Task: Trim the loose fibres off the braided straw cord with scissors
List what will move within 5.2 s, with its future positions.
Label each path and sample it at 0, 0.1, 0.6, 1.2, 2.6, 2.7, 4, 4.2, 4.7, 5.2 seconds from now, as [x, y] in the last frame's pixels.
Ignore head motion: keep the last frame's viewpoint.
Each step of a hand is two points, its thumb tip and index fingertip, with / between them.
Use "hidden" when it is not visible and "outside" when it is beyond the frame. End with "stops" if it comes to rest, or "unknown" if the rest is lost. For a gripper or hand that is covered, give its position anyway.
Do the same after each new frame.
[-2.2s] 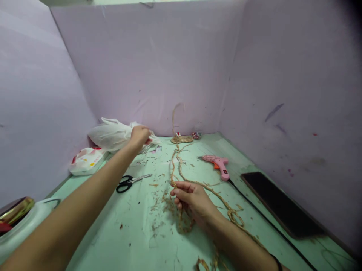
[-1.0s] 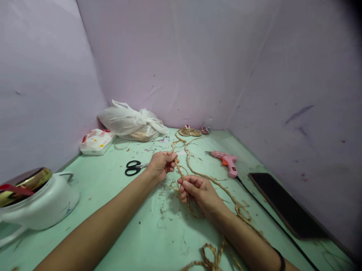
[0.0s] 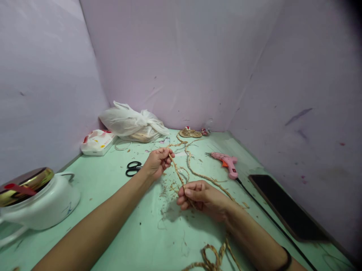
braided straw cord: [179, 176] [181, 173] [177, 178] [176, 179] [185, 177] [185, 177] [190, 186] [194, 185] [196, 170] [198, 170]
black-handled scissors: [138, 168] [138, 168] [138, 168] [138, 168] [145, 164] [146, 162] [180, 173] [185, 179] [181, 167] [183, 173]
left hand: [171, 150]/[171, 153] [170, 149]/[170, 151] [166, 150]/[166, 150] [165, 150]/[166, 151] [139, 167]/[142, 162] [139, 167]/[144, 160] [194, 185]/[182, 172] [199, 193]/[189, 179] [180, 181]/[181, 171] [174, 183]/[183, 167]
right hand: [183, 192]/[179, 195] [184, 190]/[183, 192] [182, 192]/[179, 185] [181, 197]/[181, 187] [187, 188]/[189, 182] [187, 188]/[190, 181] [190, 174]/[186, 173] [189, 176]/[185, 176] [196, 173]/[196, 175] [199, 174]/[196, 172]

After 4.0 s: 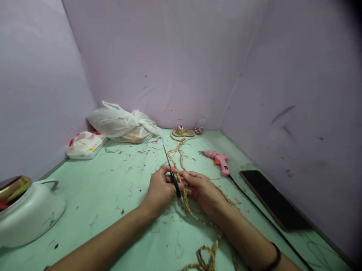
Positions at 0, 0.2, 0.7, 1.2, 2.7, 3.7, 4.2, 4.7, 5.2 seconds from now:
braided straw cord: [182, 187] [186, 186] [188, 170] [190, 170] [189, 168] [187, 169] [186, 172] [188, 168] [186, 169]
black-handled scissors: [172, 174] [178, 179] [174, 168] [177, 173] [170, 171] [174, 170] [174, 174] [173, 170] [172, 172]
left hand: [186, 185]/[175, 172] [191, 193]/[181, 179] [172, 182]/[174, 172] [166, 184]/[175, 167] [161, 180]/[171, 168] [164, 181]/[173, 177] [163, 186]/[174, 171] [162, 180]/[173, 176] [163, 182]/[174, 165]
right hand: [182, 174]/[178, 174] [181, 176]/[178, 176] [188, 173]/[188, 175] [191, 174]/[189, 172] [190, 171]/[184, 169] [188, 173]/[183, 172] [186, 176]/[182, 174] [188, 173]/[184, 171] [190, 178]/[183, 164]

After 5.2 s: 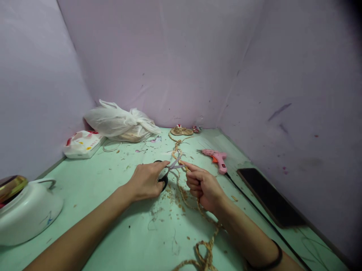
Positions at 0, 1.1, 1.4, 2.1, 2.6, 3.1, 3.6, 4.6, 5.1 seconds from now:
braided straw cord: [183, 167] [181, 170] [181, 169] [176, 179] [177, 181] [182, 176] [178, 177] [180, 171] [188, 162]
black-handled scissors: [169, 170] [170, 172] [169, 172] [162, 163] [170, 169] [168, 166] [169, 166] [161, 158] [169, 168]
left hand: [161, 181]/[171, 163] [163, 184]/[172, 175] [162, 183]/[169, 180] [173, 170]/[167, 161] [180, 180]/[172, 163] [178, 178]/[172, 167] [176, 168]/[174, 166] [165, 169]/[164, 160] [159, 178]/[168, 163]
right hand: [187, 176]/[180, 163] [183, 180]/[176, 167] [184, 178]/[177, 166] [176, 179]/[170, 176] [179, 174]/[178, 176] [180, 174]/[182, 174] [176, 178]/[175, 168] [181, 173]/[179, 168] [189, 165]/[186, 160]

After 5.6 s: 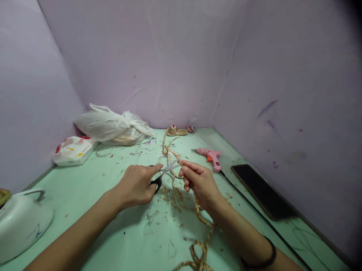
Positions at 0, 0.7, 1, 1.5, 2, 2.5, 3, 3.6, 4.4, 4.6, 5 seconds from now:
braided straw cord: [180, 163] [178, 169] [178, 168] [179, 165] [178, 167] [179, 169] [167, 180] [165, 185] [176, 169] stops
black-handled scissors: [162, 172] [164, 173] [164, 173] [165, 171] [164, 172] [153, 160] [150, 161] [153, 162] [161, 172] stops
left hand: [152, 182]/[165, 167] [153, 183]/[164, 166] [154, 182]/[166, 175] [155, 183]/[165, 162] [154, 182]/[167, 169] [160, 169]/[158, 160] [158, 164]/[155, 159] [163, 170]/[157, 159] [150, 184]/[164, 170] [151, 186]/[165, 168] [153, 186]/[166, 167]
right hand: [181, 167]/[178, 162] [177, 171]/[174, 178] [178, 170]/[175, 168] [179, 169]/[178, 165] [178, 169]/[177, 168] [178, 173]/[176, 166] [167, 188]/[169, 184] [165, 187]/[158, 189] [177, 170]/[173, 170] stops

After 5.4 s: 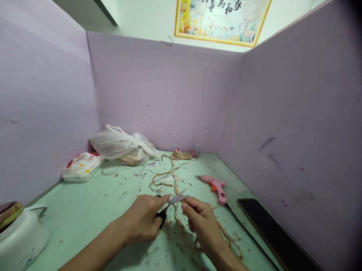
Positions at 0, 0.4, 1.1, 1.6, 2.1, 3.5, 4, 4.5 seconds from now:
black-handled scissors: [168, 205] [163, 194] [166, 203] [165, 206] [162, 196] [157, 186] [164, 197] [168, 203]
left hand: [157, 218]/[176, 203] [159, 209]/[170, 202] [155, 218]/[171, 194] [154, 219]/[168, 206] [151, 208]/[165, 192] [162, 198]/[162, 187] [158, 209]/[168, 201] [157, 217]/[171, 197]
right hand: [180, 203]/[179, 211] [182, 198]/[176, 198] [180, 206]/[172, 202] [180, 206]/[182, 216] [181, 198]/[176, 195] [179, 203]/[175, 197] [183, 198]/[178, 195] [181, 202]/[179, 210]

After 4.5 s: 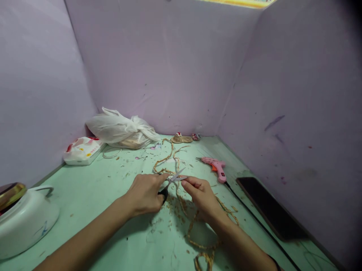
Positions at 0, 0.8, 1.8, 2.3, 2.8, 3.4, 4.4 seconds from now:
braided straw cord: [181, 179] [183, 180] [171, 192] [172, 186] [175, 183] [186, 174] [186, 173]
black-handled scissors: [169, 182] [168, 184] [154, 169] [158, 168] [160, 166] [170, 178] [169, 177]
left hand: [159, 195]/[172, 177] [157, 190]/[168, 188] [164, 174]/[159, 166] [170, 175]/[162, 165] [168, 175]/[164, 166] [161, 190]/[170, 169] [162, 188]/[174, 173]
right hand: [182, 181]/[180, 188] [182, 180]/[178, 183] [172, 203]/[168, 194] [171, 195]/[175, 187] [175, 189]/[175, 185] [187, 178]/[182, 171] [187, 175]/[184, 171]

